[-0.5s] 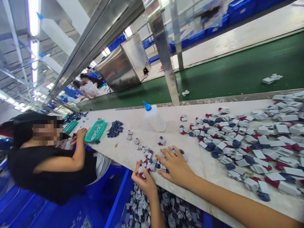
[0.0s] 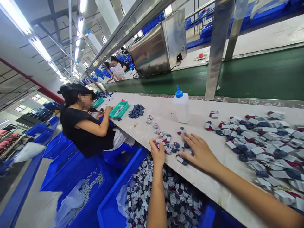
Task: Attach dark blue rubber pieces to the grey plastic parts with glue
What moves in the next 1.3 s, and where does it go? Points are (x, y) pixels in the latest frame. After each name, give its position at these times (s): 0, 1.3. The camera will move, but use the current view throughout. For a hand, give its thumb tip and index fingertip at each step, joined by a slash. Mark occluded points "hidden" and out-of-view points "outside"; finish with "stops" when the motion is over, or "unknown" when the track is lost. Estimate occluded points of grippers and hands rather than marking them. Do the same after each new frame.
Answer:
left hand: (160, 142)/(157, 142) (151, 150)/(151, 149)
right hand: (181, 151)/(183, 135) (171, 158)/(176, 140)

